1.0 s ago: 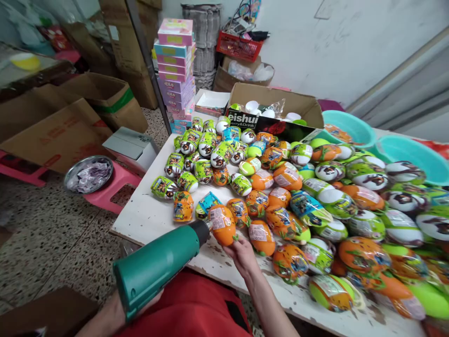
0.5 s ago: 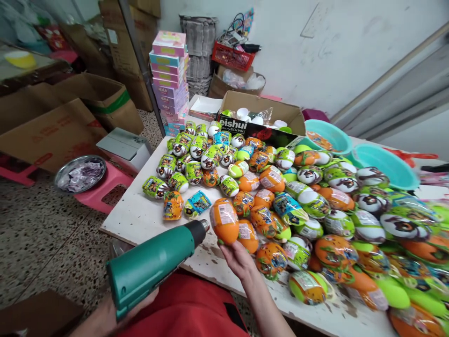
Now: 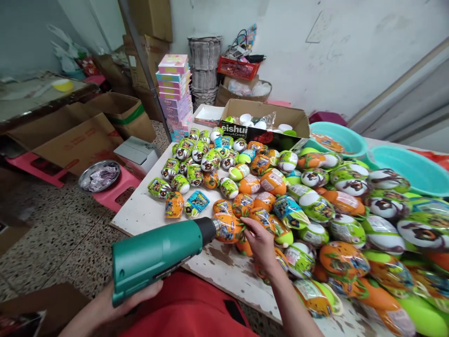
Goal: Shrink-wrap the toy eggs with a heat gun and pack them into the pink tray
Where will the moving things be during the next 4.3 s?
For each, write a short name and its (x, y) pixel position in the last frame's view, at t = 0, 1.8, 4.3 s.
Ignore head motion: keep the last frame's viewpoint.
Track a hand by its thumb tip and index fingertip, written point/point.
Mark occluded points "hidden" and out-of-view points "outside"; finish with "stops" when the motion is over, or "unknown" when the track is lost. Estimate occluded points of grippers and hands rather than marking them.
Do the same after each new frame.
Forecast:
green heat gun: (160, 253) (161, 209) (135, 227)
orange toy egg: (227, 227) (219, 205) (219, 205)
blue and green toy egg: (196, 203) (198, 206) (271, 177)
left hand: (163, 278)/(167, 269) (156, 223)/(159, 221) (130, 241)/(133, 239)
right hand: (243, 229)/(240, 220) (206, 215)/(208, 212) (196, 194)/(193, 192)

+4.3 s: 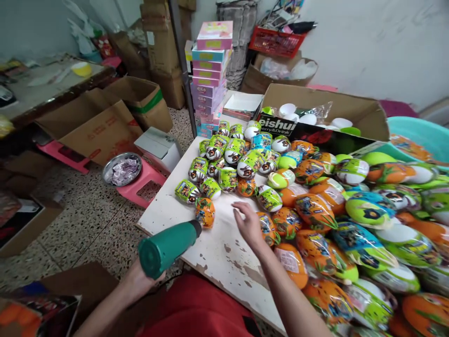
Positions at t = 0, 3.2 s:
green heat gun: (167, 247) (165, 230)
orange toy egg: (205, 213) (239, 228)
left hand: (165, 266)/(166, 262) (164, 255)/(169, 256)
right hand: (235, 209)/(230, 206) (253, 235)/(258, 232)

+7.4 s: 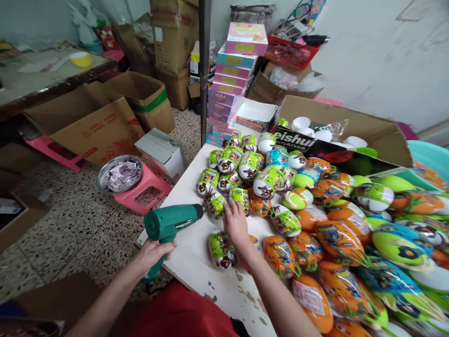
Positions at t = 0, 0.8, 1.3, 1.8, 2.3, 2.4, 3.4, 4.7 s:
green heat gun: (170, 222) (141, 237) (139, 235) (209, 215) (207, 207) (204, 207) (216, 240) (243, 196)
green and white toy egg: (215, 204) (190, 204) (204, 211) (231, 226) stops
green and white toy egg: (240, 199) (240, 199) (240, 199) (240, 199) (239, 202) (238, 203) (268, 229) (257, 234)
large green and white toy egg: (268, 182) (268, 182) (268, 182) (268, 182) (268, 182) (268, 182) (268, 182) (287, 201)
left hand: (172, 247)/(175, 245) (147, 258)/(148, 262) (143, 267)/(139, 279) (202, 239)/(202, 240) (208, 232)/(209, 230) (207, 233)/(208, 232) (212, 275)/(218, 270) (244, 222)/(242, 225)
right hand: (227, 214)/(222, 204) (199, 209)/(202, 202) (217, 215)/(217, 218) (250, 223)/(250, 219) (249, 216)/(249, 212) (251, 217)/(251, 213) (280, 246)/(281, 242) (308, 214)/(302, 206)

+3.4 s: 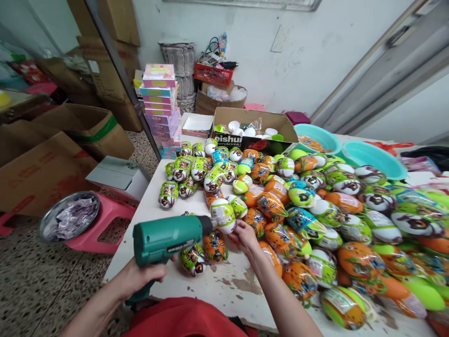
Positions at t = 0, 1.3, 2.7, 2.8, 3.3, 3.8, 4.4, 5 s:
green heat gun: (168, 238) (185, 194) (194, 201) (194, 201) (186, 194) (176, 207) (153, 222) (157, 230)
green and white toy egg: (222, 215) (217, 223) stops
large green and white toy egg: (214, 178) (227, 188) (253, 211) (254, 212) (253, 220) stops
left hand: (167, 267)/(173, 262) (188, 214)/(188, 217) unknown
right hand: (230, 224)/(232, 221) (242, 192)/(238, 188) (269, 222)/(269, 216) (268, 220)/(267, 213) (224, 202)/(225, 200) (227, 199)/(222, 196) (223, 203)/(224, 198) (215, 202)/(219, 200)

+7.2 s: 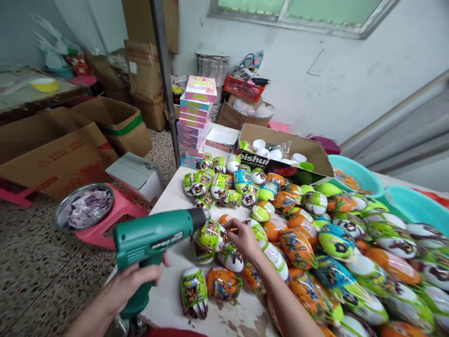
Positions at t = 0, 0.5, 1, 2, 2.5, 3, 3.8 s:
green heat gun: hidden (188, 194) (187, 193) (155, 251) (112, 284) (82, 298) (162, 182)
green and white toy egg: (211, 234) (257, 212) (249, 213) stops
green and white toy egg: (220, 185) (220, 185) (219, 187) (242, 224) (203, 224) (168, 257) (174, 252)
right hand: (230, 232)/(227, 228) (265, 216)/(264, 209) (225, 197)/(226, 197) (243, 236)/(244, 232) (203, 240)/(207, 233) (186, 253)/(179, 250) (205, 192)/(208, 192)

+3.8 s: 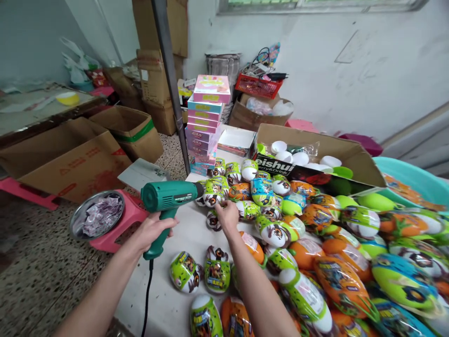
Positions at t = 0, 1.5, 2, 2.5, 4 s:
green heat gun: (168, 197) (106, 303) (162, 233) (168, 244) hidden
green and white toy egg: (214, 193) (195, 259) (191, 253) (191, 253) hidden
green and white toy egg: (214, 220) (214, 220) (214, 220) (221, 220) (238, 248)
left hand: (177, 220)/(177, 217) outside (170, 260)/(170, 262) (167, 276)/(167, 279) unknown
right hand: (218, 204)/(221, 203) (213, 253)/(212, 244) (223, 238)/(230, 231) (235, 232)/(235, 224) (256, 257)/(251, 245)

